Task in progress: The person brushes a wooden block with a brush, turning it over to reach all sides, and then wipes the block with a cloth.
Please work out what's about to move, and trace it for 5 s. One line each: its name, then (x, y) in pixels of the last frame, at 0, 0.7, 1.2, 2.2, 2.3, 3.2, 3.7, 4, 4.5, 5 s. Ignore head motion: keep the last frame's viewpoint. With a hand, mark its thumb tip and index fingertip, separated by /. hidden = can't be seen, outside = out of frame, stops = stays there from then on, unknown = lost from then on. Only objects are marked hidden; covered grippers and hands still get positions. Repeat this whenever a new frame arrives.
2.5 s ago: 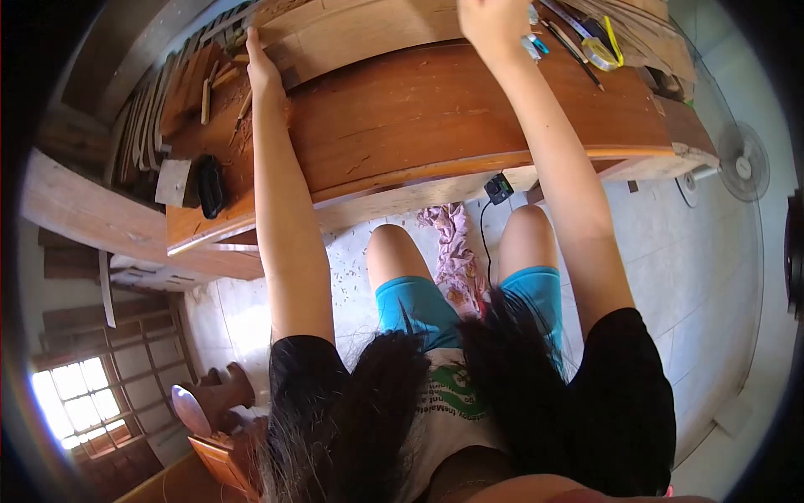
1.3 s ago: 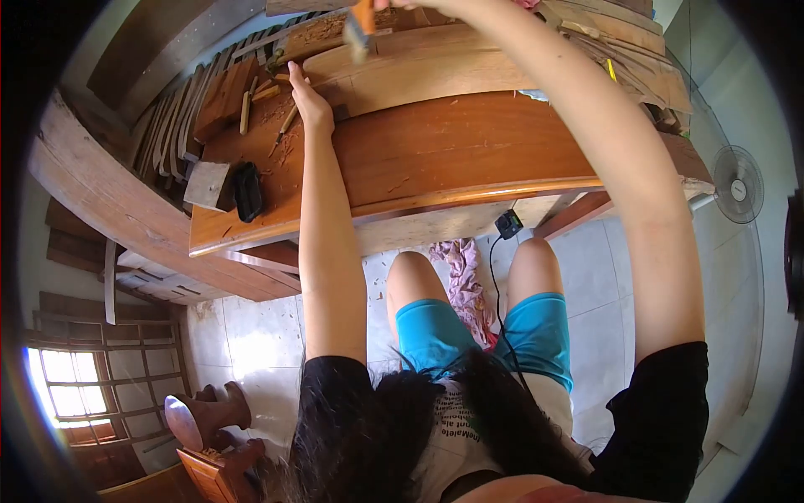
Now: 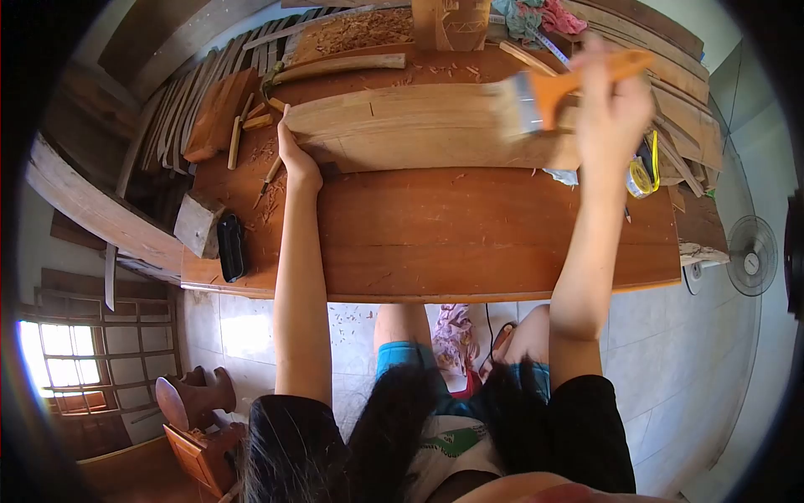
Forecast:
orange-handled paintbrush: (553, 91) (408, 117) (558, 105) (482, 80) (469, 95) (600, 86) (592, 72) (585, 74) (586, 69) (573, 80)
left hand: (278, 120)/(289, 105) (280, 117)/(291, 99) (279, 118)/(283, 99) (282, 137)/(265, 116) (283, 135)/(268, 116) (286, 122)/(290, 116) (267, 120)/(292, 90) (268, 116)/(293, 109) (295, 102)/(328, 90) (317, 108)/(341, 101)
right hand: (585, 42)/(574, 58) (419, 112)/(428, 113) (562, 52)/(564, 75) (599, 55)/(551, 56) (569, 47)/(528, 61) (634, 72)/(618, 75) (631, 81)/(612, 79) (618, 81)/(602, 80) (596, 72)/(594, 74) (551, 98)/(562, 90)

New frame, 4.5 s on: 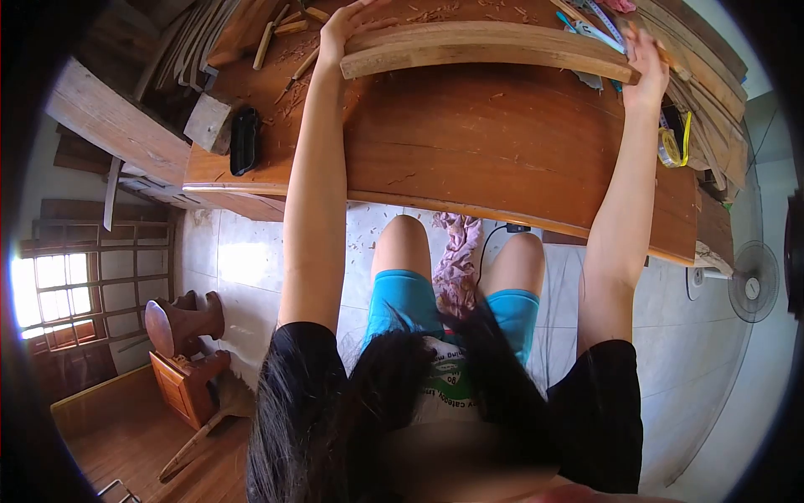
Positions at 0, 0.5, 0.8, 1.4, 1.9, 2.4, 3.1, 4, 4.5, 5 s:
long wooden block: (487, 44) (490, 59) (488, 62) (493, 74) (489, 66) (484, 66) (490, 65) (489, 64) (497, 66) (493, 69)
orange-handled paintbrush: (634, 31) (620, 39) (618, 39) (510, 29) (518, 7) (572, 27) (599, 57) (590, 42) (620, 55) (596, 53)
left hand: (339, 4)/outside (360, 13)/(385, 12) (363, 10)/(392, 10) (375, 12)/(414, 17) outside/(418, 20) outside/(418, 17) outside/(416, 16) (389, 12)/(419, 22) (372, 0)/(410, 3) outside
right hand: (644, 35)/(641, 38) (596, 49)/(608, 46) (598, 45)/(609, 44) outside/(534, 17) (508, 0)/(529, 24) outside/(580, 13) (610, 7)/(612, 33) (598, 6)/(604, 27) (652, 27)/(640, 36) (627, 18)/(621, 28)

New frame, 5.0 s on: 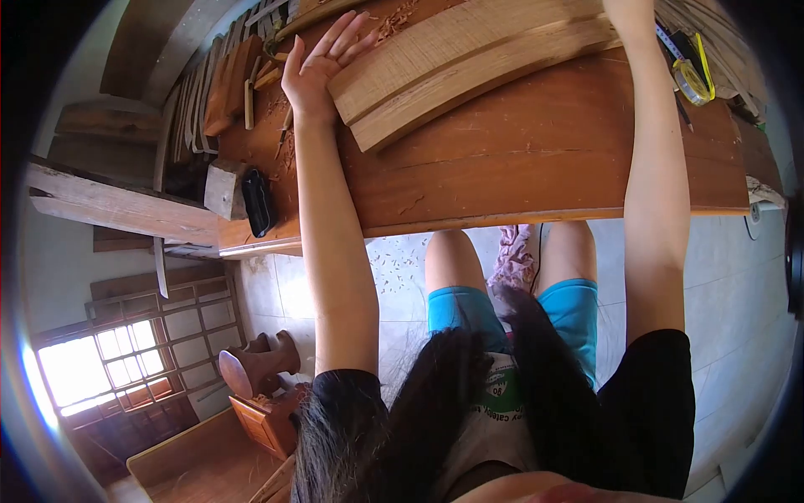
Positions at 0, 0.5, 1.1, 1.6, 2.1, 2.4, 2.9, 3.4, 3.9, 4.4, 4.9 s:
long wooden block: (475, 53) (474, 55) (470, 54) (466, 58) (466, 58) (477, 44) (462, 52) (452, 37) (449, 27) (439, 26) (509, 17)
orange-handled paintbrush: outside (536, 9) (577, 16) (560, 25) (523, 23) outside outside outside outside outside (359, 17)
left hand: (301, 37)/(349, 17) (336, 34)/(383, 35) (335, 33)/(382, 34) (334, 32)/(380, 33) (305, 37)/(340, 35) (319, 41)/(335, 52) (363, 62)/(329, 99) (342, 45)/(307, 56) (271, 60)/(295, 51) (267, 69)/(303, 33) (269, 64)/(321, 38)

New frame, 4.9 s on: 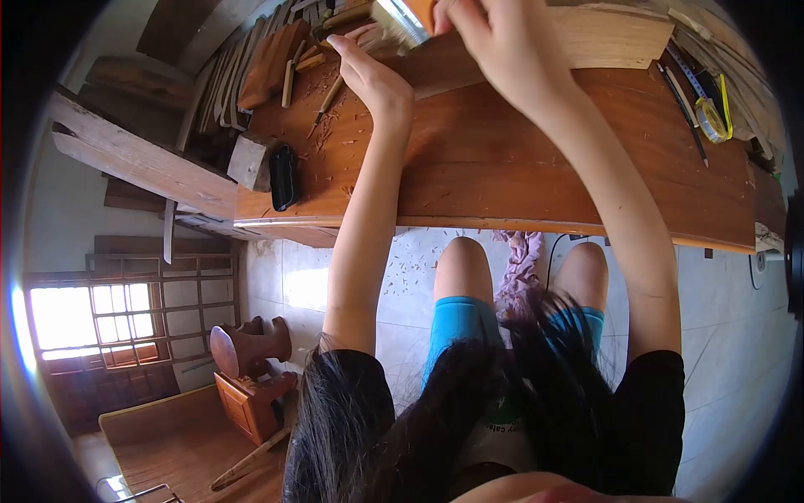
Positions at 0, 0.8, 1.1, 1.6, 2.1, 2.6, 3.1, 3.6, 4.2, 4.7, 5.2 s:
long wooden block: (553, 38) (512, 38) (501, 47) (510, 41) (521, 31) (511, 36) (523, 37) (523, 37) (523, 37) (523, 37) (496, 35)
orange-handled paintbrush: (425, 13) outside (445, 2) (430, 17) (670, 17) (609, 13) (576, 17) (615, 3) outside (672, 2) outside
left hand: (326, 42)/(377, 29) (327, 37)/(384, 27) (329, 37)/(377, 24) (320, 44)/(379, 28) (320, 43)/(375, 29) (324, 37)/(379, 25) (312, 25)/(344, 9) (624, 322)/(660, 267) (594, 286)/(620, 227) (148, 74)/outside (383, 9)/(430, 15)
right hand: outside outside outside outside/(469, 20) unknown

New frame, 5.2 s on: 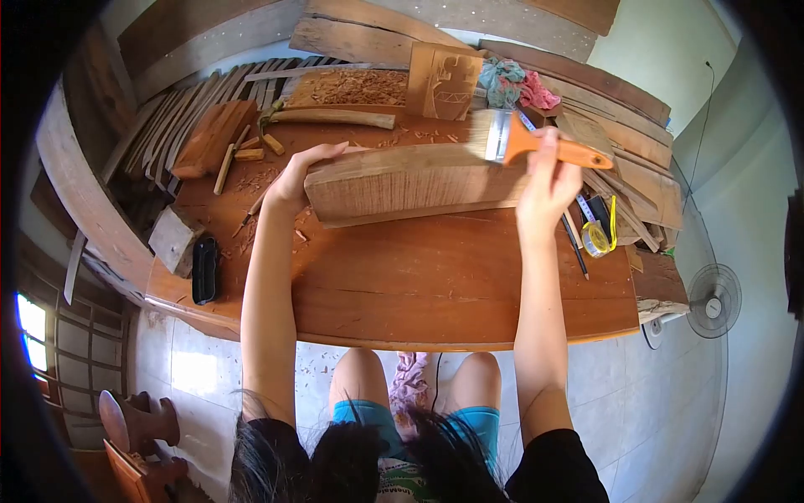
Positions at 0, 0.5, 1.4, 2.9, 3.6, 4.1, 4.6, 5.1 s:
long wooden block: (421, 180) (422, 181) (440, 173) (424, 170) (423, 158) (430, 165) (423, 159) (429, 141)
orange-handled paintbrush: (525, 141) (497, 142) (583, 156) (475, 132) (460, 128) (491, 124) (545, 147) (556, 144)
left hand: (339, 141)/(372, 151) (324, 152)/(361, 151) (321, 169)/(364, 134) (356, 133)/(360, 121) (300, 97)/(354, 105) (394, 199)/(351, 134) (397, 189)/(351, 138) (377, 166)/(327, 120)
right hand: (546, 137)/(541, 132) (526, 133)/(516, 132) (603, 145)/(594, 145) (484, 150)/(481, 140) (431, 193)/(453, 165) (435, 189)/(488, 161) (607, 174)/(568, 155) (575, 142)/(562, 146)

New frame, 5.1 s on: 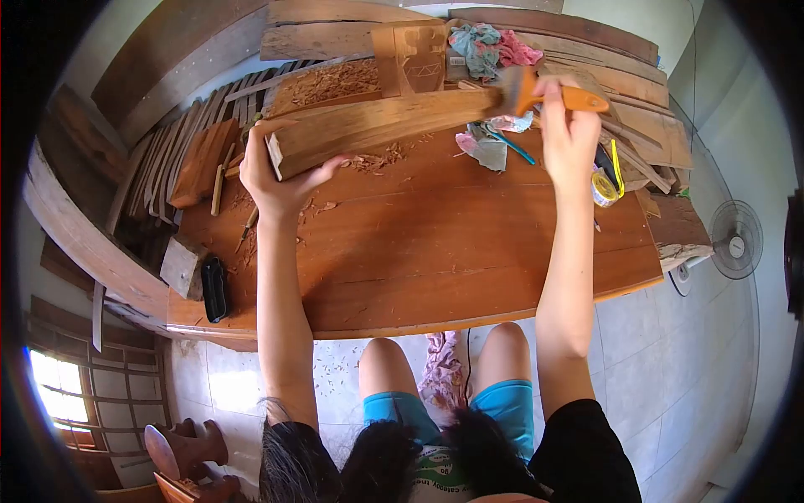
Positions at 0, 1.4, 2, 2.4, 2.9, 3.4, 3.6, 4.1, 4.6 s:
long wooden block: (396, 117) (385, 94) (362, 107) (362, 103) (362, 104) (363, 104) (364, 105) stops
orange-handled paintbrush: (530, 92) (383, 154) (435, 87) (396, 116) (420, 138) (395, 169) (358, 177) (439, 124) (467, 95)
left hand: (347, 153)/(287, 122) (321, 106)/(289, 115) (327, 125)/(284, 126) (333, 144)/(279, 112) (280, 120)/(278, 114) (259, 120)/(278, 132) (261, 121)/(279, 125) (279, 110)/(275, 125) (271, 110)/(273, 132)
right hand: (550, 85)/(537, 93) (408, 169)/(399, 174) (492, 106)/(466, 108) (450, 120)/(426, 130) (437, 141)/(431, 155) (419, 172)/(413, 185) (395, 191)/(384, 201) (471, 115)/(451, 134) (496, 85)/(473, 100)

